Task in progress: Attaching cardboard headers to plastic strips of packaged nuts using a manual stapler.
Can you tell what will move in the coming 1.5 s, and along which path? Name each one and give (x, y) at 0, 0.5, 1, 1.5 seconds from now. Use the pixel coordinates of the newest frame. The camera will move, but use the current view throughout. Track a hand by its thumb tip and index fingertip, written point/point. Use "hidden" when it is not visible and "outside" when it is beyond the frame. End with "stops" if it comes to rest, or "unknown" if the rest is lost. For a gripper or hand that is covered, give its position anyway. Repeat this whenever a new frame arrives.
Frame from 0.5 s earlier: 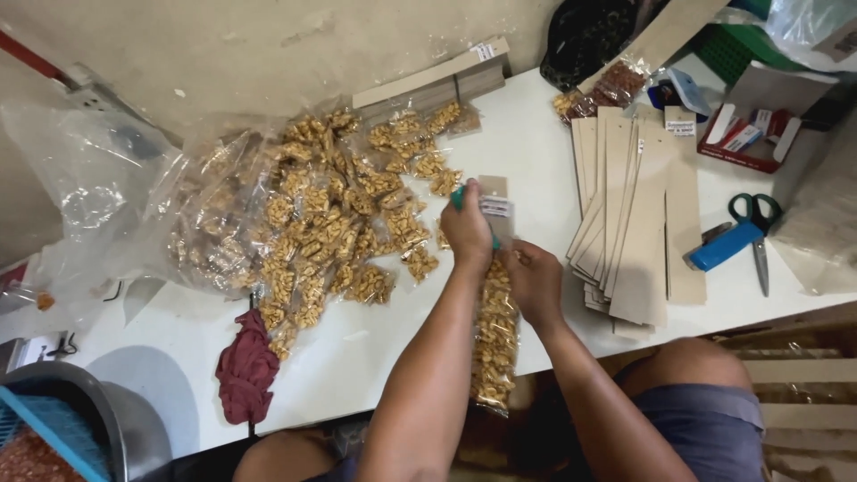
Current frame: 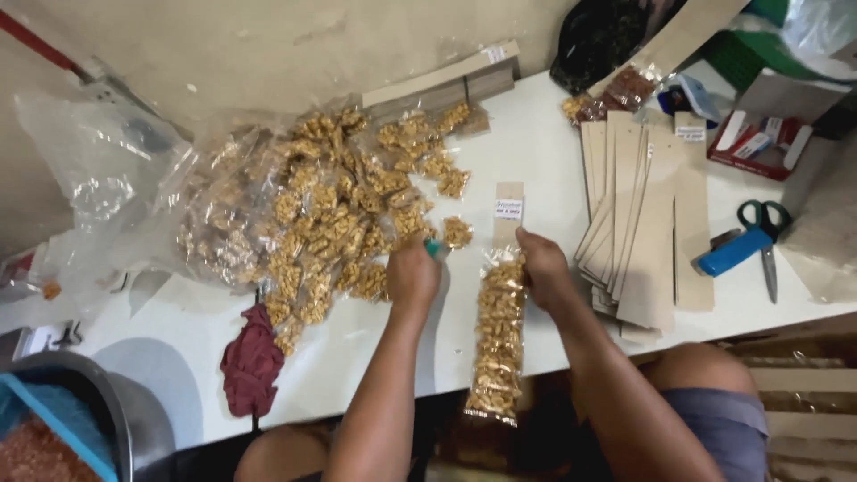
teal stapler: (428, 250) (482, 265) (460, 238) (465, 206)
small nut packet: (457, 233) (494, 236) (499, 264) (496, 271)
left hand: (436, 265)/(427, 255) (477, 253)/(485, 250) (482, 245)/(473, 241) (479, 182)/(489, 194)
right hand: (517, 232)/(511, 241) (528, 219)/(496, 248) (505, 241)/(502, 243) (505, 247)/(501, 247)

